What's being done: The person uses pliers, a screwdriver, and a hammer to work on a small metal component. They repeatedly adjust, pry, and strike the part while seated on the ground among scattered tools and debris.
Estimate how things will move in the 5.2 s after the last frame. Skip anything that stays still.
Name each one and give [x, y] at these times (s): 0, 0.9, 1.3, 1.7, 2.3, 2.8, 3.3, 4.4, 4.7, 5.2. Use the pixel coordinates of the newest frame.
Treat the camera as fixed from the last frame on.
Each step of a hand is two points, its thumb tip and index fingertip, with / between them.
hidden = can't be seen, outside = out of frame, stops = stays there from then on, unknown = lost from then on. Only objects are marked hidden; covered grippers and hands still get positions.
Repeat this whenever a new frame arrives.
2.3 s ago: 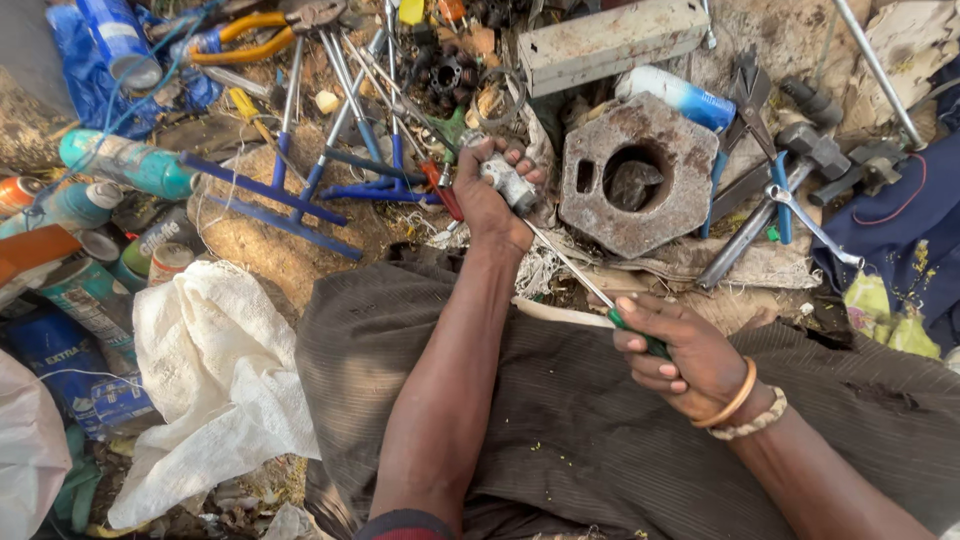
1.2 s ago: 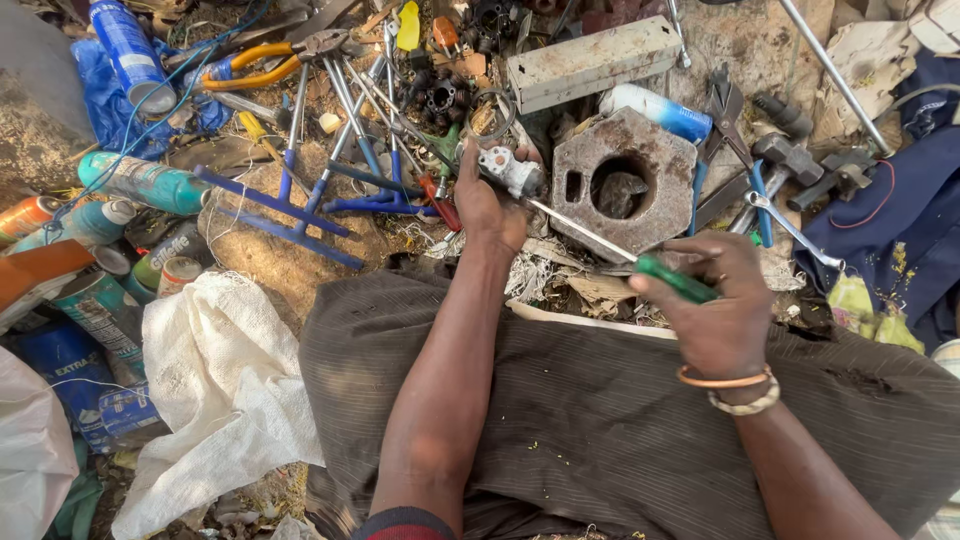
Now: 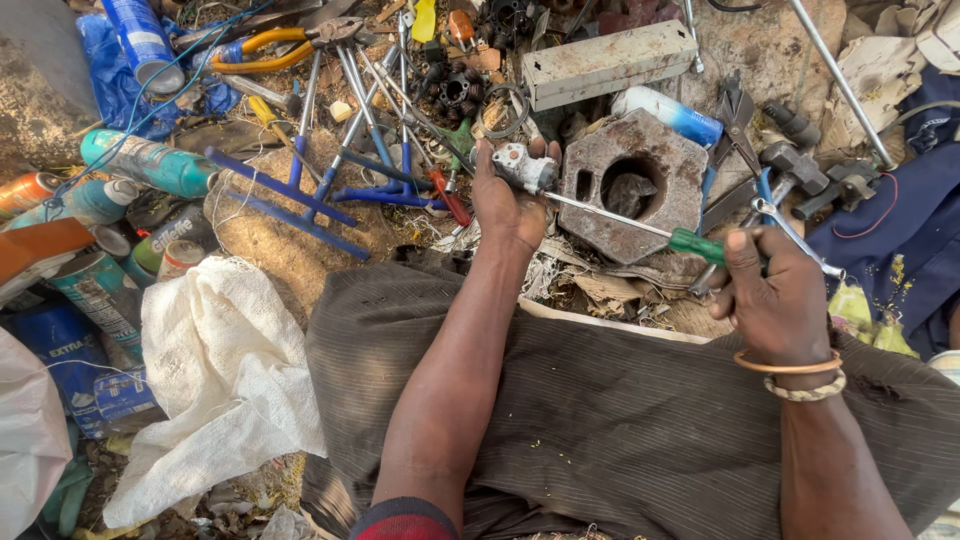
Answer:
small silver metal component: [523, 168] [536, 167] [543, 170] [546, 170] [546, 169] [544, 170] [554, 169] [309, 402] [350, 473] [264, 401]
green-handled screwdriver: [660, 234] [700, 197] [717, 172] [723, 168] [726, 170] [717, 170] [636, 174] [626, 152] [514, 173] [338, 338]
small black round cap: [547, 175] [563, 170] [568, 168] [574, 168] [573, 169] [570, 171] [581, 174] hidden hidden hidden
left hand: [475, 145]/[508, 137] [488, 147]/[538, 147] [518, 139]/[545, 150] [521, 140]/[549, 151] [519, 140]/[551, 151] [515, 140]/[547, 152] [529, 137]/[559, 150] [322, 415]/[311, 401] [361, 481]/[347, 469] [279, 404]/[267, 393]
right hand: [718, 250]/[716, 248] [728, 203]/[752, 180] [670, 173]/[723, 135] [669, 170]/[722, 130] [666, 175]/[731, 132] [650, 161]/[718, 118] [612, 183]/[616, 173] [585, 125]/[592, 134] [450, 159]/[463, 155] [327, 333]/[317, 325]

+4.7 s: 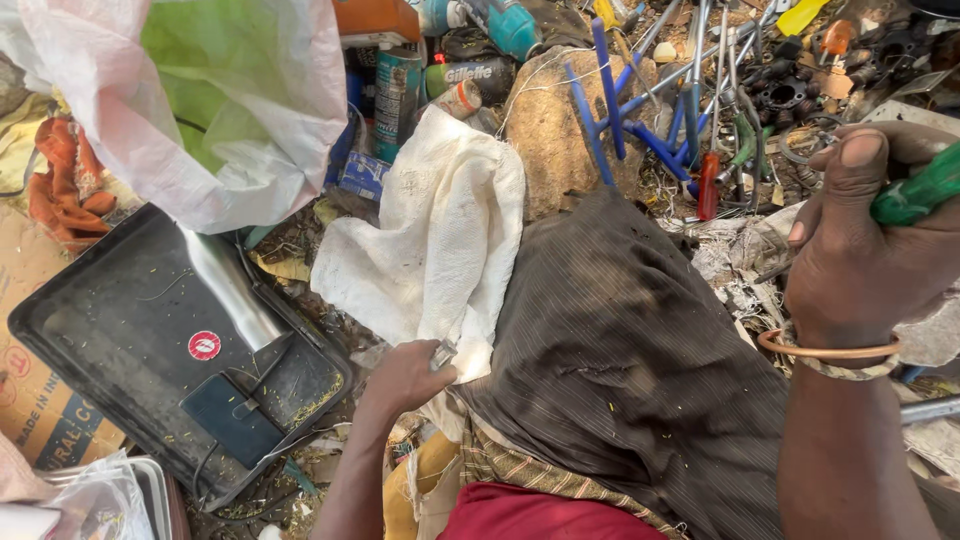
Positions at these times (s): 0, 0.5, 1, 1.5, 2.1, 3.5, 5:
small silver metal component: [442, 355] [417, 254] [363, 255] [733, 183] [776, 187] [757, 176] [760, 164]
green-handled screwdriver: [903, 202] [576, 243] [861, 282] outside [874, 331] [821, 352] [787, 338]
small black round cap: hidden hidden hidden [715, 227] [775, 215] [771, 204] [764, 195]
left hand: [452, 368]/[439, 351] [430, 264]/[419, 250] [387, 260]/[364, 253] [740, 125]/[751, 145] [797, 130]/[788, 145] [746, 119]/[759, 139] [756, 111]/[767, 129]
right hand: [850, 154]/[843, 157] [570, 233]/[566, 222] [793, 285]/[803, 270] outside [857, 372]/[887, 332] [802, 399]/[825, 356] [795, 360]/[765, 340]

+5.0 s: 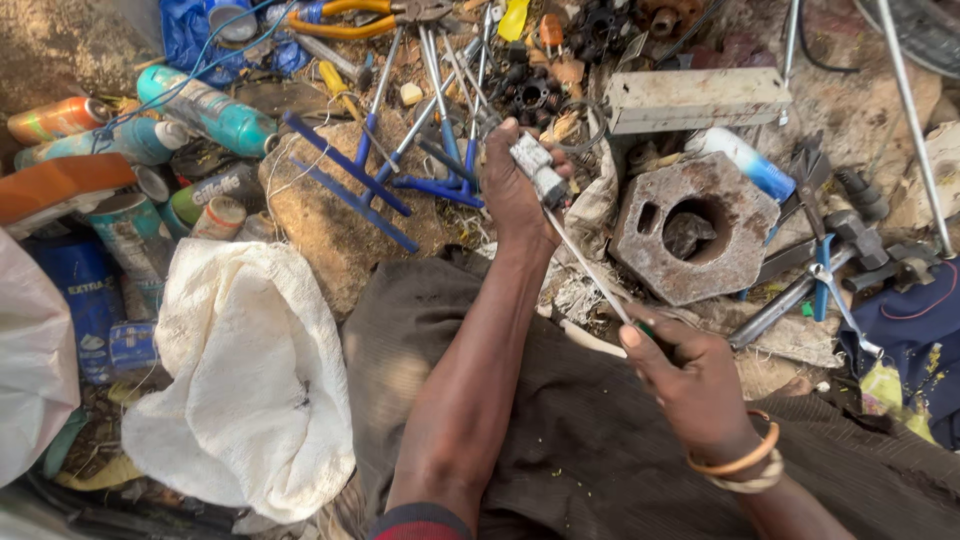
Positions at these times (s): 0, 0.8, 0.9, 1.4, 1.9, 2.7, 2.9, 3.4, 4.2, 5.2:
small silver metal component: [537, 168] [549, 177] [544, 175] [543, 174] [539, 176] [556, 177] [562, 167] [570, 163] [573, 169] [578, 171]
green-handled screwdriver: [626, 318] [634, 325] [638, 306] [678, 287] [676, 275] [723, 230] [724, 203] [752, 175] [784, 161] [809, 188]
left hand: [509, 123]/[528, 134] [517, 129]/[540, 142] [516, 129]/[537, 141] [496, 130]/[527, 144] [491, 137]/[523, 150] [508, 141]/[539, 146] [532, 132]/[555, 141] [583, 141]/[596, 155] [602, 147]/[612, 160] [605, 149]/[612, 160]
right hand: [637, 339]/[612, 324] [663, 337]/[643, 330] [658, 330]/[666, 303] [719, 316]/[733, 298] [744, 307]/[737, 296] [771, 257]/[840, 217] [755, 212]/[826, 183] [694, 168]/[754, 138] [704, 165]/[779, 115] [746, 168]/[741, 150]

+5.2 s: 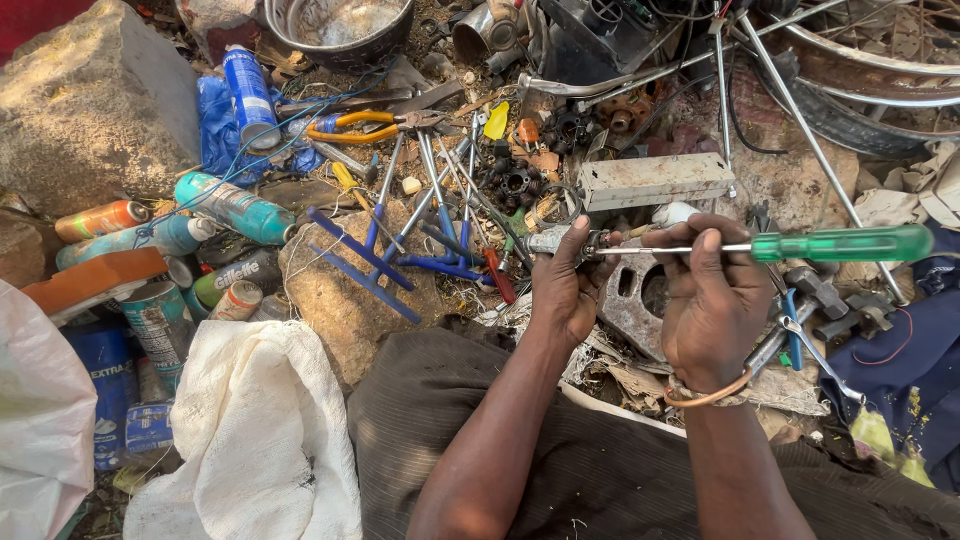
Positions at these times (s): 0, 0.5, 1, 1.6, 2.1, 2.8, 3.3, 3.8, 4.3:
small silver metal component: [561, 241] [552, 237] [556, 238] [579, 233] stops
green-handled screwdriver: [754, 247] [604, 255] [588, 267] [798, 252] [776, 264] [772, 264] [771, 257] [772, 255] [789, 252]
left hand: [583, 222]/[590, 230] [598, 228]/[571, 232] [601, 231]/[568, 245] [607, 230]/[618, 234] [602, 229]/[611, 234] [600, 227]/[607, 232] [599, 227]/[605, 233] [596, 228]/[604, 233] [589, 223]/[605, 232]
right hand: [701, 233]/[694, 219] [610, 270]/[614, 250] [602, 276]/[618, 258] [730, 251]/[741, 238] [712, 251]/[720, 242] [707, 253]/[717, 247] [698, 254]/[739, 230] [682, 242]/[709, 225] [700, 247]/[710, 225]

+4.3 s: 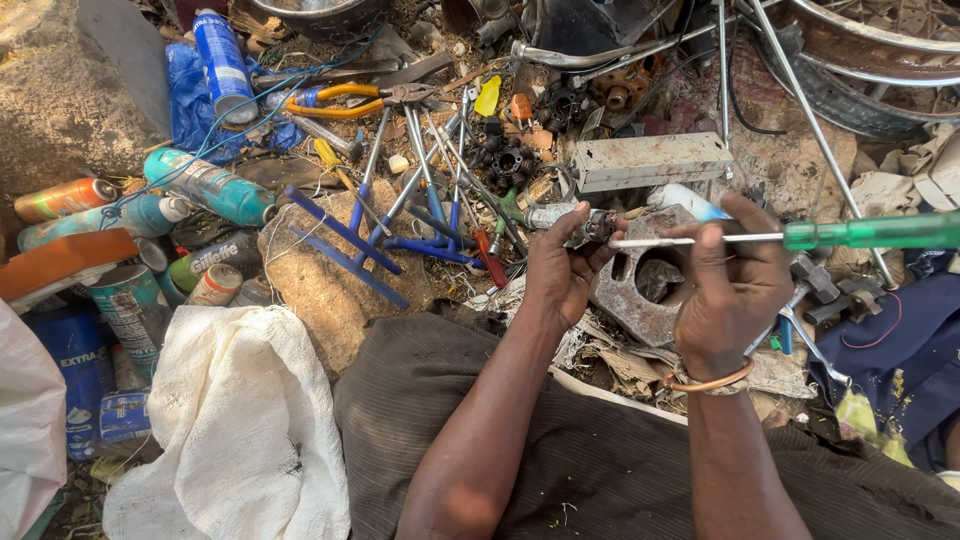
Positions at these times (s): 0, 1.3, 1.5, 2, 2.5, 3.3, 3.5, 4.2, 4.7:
small silver metal component: [567, 220] [592, 204] [598, 216] [586, 258] [582, 270] [584, 270] [617, 282] [580, 233] [598, 222]
green-handled screwdriver: [787, 237] [531, 323] [704, 282] [781, 310] [699, 297] [734, 304] [761, 314] [802, 301] [596, 457]
small black round cap: hidden [630, 214] [623, 232] [601, 261] [598, 272] [603, 270] [644, 285] [728, 294] [589, 273]
left hand: [583, 206]/[599, 215] [578, 183]/[581, 201] [599, 192]/[563, 192] [579, 237]/[554, 240] [573, 258]/[552, 265] [575, 256]/[562, 270] [601, 262]/[589, 273] [562, 215]/[558, 239] [566, 208]/[578, 221]
right hand: [697, 231]/[708, 209] [592, 329]/[590, 293] [719, 305]/[735, 280] [725, 322]/[724, 297] [649, 308]/[658, 314] [673, 300]/[685, 297] [659, 309]/[681, 268] [752, 273]/[738, 275] [586, 330]/[593, 281]

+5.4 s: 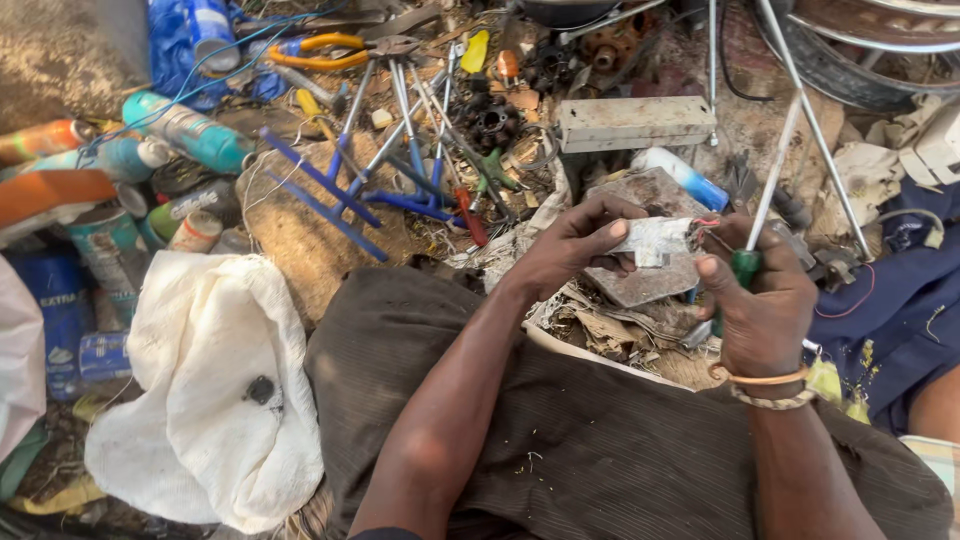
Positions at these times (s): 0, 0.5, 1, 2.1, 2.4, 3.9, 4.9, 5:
small silver metal component: [654, 240] [541, 190] [361, 139] [259, 202] [280, 186] [601, 249] [599, 246] [596, 239]
green-handled screwdriver: [753, 243] [638, 256] [550, 309] [591, 309] stops
orange-handled pliers: [348, 51] [348, 51] [348, 51] [348, 51] [348, 51] [705, 290] [667, 301] [662, 296]
left hand: [625, 225]/[640, 217] [572, 214]/[549, 178] [342, 134]/[362, 134] [221, 206]/[262, 184] [298, 174]/[288, 168] [627, 274]/[599, 226] [622, 271]/[593, 226] [619, 263]/[590, 220]
right hand: [705, 256]/[730, 221] [617, 278]/[625, 266] [566, 337]/[564, 319] [470, 158]/[478, 140] [434, 94]/[430, 55] [680, 287]/[674, 249] [649, 299]/[619, 294] [649, 293]/[618, 286]

